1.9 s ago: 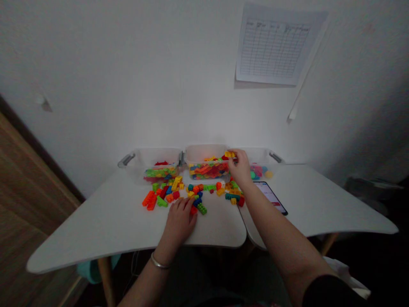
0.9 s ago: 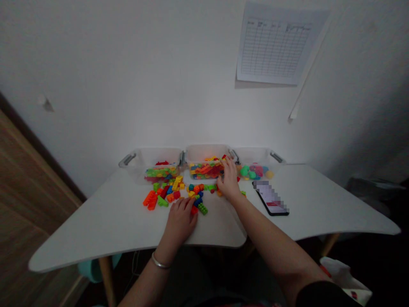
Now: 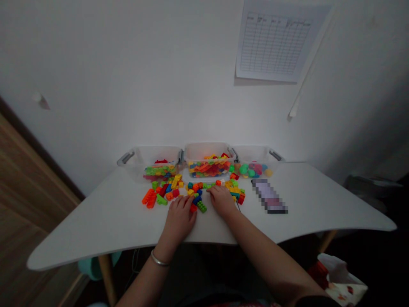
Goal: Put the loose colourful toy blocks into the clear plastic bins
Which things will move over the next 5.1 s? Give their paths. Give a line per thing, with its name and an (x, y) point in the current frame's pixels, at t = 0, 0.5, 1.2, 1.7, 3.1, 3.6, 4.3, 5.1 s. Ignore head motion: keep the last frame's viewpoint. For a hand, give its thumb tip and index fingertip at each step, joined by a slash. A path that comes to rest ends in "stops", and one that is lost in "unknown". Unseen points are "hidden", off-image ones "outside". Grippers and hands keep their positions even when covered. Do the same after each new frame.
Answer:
small dark red block: (212, 191) (213, 192) (227, 158) (228, 157) hidden hidden hidden hidden
orange toy block: (219, 182) (219, 182) (219, 182) (219, 182) (217, 186) (217, 185) (220, 151) (220, 157)
right hand: (213, 194)/(206, 192) (214, 192)/(207, 187) (228, 161)/(224, 158) (230, 160)/(224, 156) (219, 188)/(215, 183) (219, 187)/(214, 182) (223, 152)/(217, 151) (218, 160)/(216, 158)

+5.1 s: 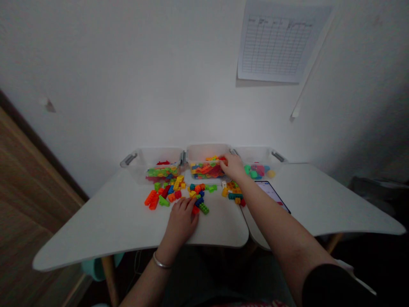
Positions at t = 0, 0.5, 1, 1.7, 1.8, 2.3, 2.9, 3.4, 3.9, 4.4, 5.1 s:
golden yellow toy block: (225, 193) (225, 193) (222, 193) (219, 194) (219, 194) (219, 191) (226, 156) stops
lime green toy block: (212, 188) (212, 188) (212, 188) (212, 188) (212, 188) (212, 188) (212, 188) (212, 188) (212, 188) (212, 188) (214, 196)
right hand: (220, 162)/(218, 159) (222, 177)/(223, 162) (222, 195)/(218, 193) (216, 197)/(219, 189) (216, 197)/(219, 190) (221, 193)/(217, 190) (231, 159)/(224, 151) (220, 173)/(218, 155) (225, 181)/(227, 166) (217, 196)/(210, 187) (213, 199)/(214, 198)

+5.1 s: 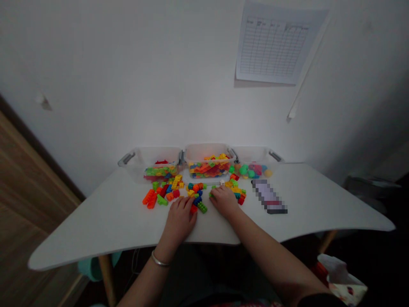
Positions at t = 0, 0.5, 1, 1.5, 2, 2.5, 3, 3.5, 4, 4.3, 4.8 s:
lime green toy block: (212, 194) (224, 166) (225, 157) (224, 155) (218, 158) hidden hidden hidden hidden hidden hidden
small lime green block: (213, 187) (213, 187) (213, 187) (213, 187) (213, 187) (213, 187) (213, 188) (213, 192) (222, 174) (230, 157) hidden
right hand: (211, 198)/(212, 197) (223, 168)/(220, 163) (225, 159)/(221, 153) (227, 155)/(222, 151) (221, 161)/(220, 157) (216, 179)/(218, 163) (215, 196)/(209, 191) (214, 196)/(209, 193) (220, 176)/(220, 173) (230, 158)/(226, 157) (223, 164)/(223, 156)

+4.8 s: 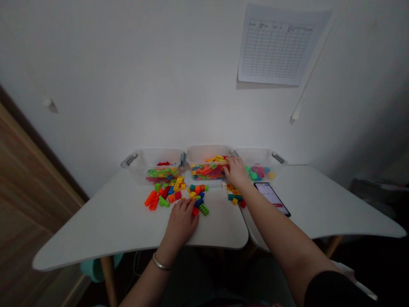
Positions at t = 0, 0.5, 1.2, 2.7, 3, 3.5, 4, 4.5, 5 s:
white toy block: (224, 186) hidden hidden (214, 196) (217, 182) (223, 158) (220, 160) stops
right hand: (225, 166)/(225, 158) (223, 179)/(223, 167) (218, 195)/(212, 189) (214, 199)/(211, 195) (219, 184)/(216, 179) (227, 157)/(225, 157) (222, 167)/(225, 154) (212, 201)/(202, 188) (211, 202)/(202, 191)

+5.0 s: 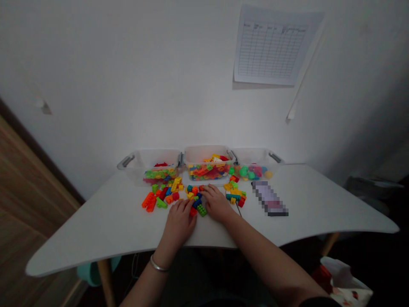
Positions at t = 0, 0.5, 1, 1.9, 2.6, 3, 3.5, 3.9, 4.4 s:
small red-orange block: (201, 189) (202, 190) (208, 199) (225, 157) hidden hidden hidden hidden hidden
small lime green block: (205, 189) (205, 189) (205, 189) (205, 189) (205, 189) (206, 189) (207, 189) (209, 192) (211, 195)
right hand: (209, 203)/(200, 192) (209, 201)/(200, 190) (206, 201)/(206, 199) (225, 159)/(221, 153) (214, 175)/(213, 160) (210, 198)/(203, 189) (209, 201)/(203, 191) (211, 199)/(207, 195) (211, 197)/(206, 192)

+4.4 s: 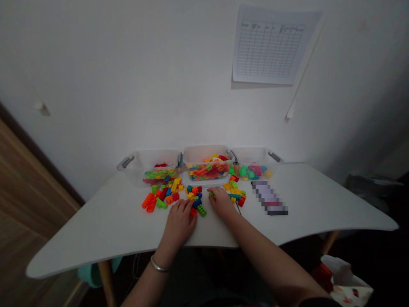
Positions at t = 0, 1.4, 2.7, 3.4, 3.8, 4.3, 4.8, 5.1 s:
long yellow toy block: (229, 188) hidden (217, 192) (236, 165) (229, 158) hidden hidden hidden
right hand: (211, 196)/(206, 191) (224, 172)/(224, 157) (219, 194)/(219, 190) (238, 169)/(235, 162) (235, 163)/(226, 157) (226, 170)/(223, 155) (227, 190)/(230, 174) (227, 196)/(229, 185)

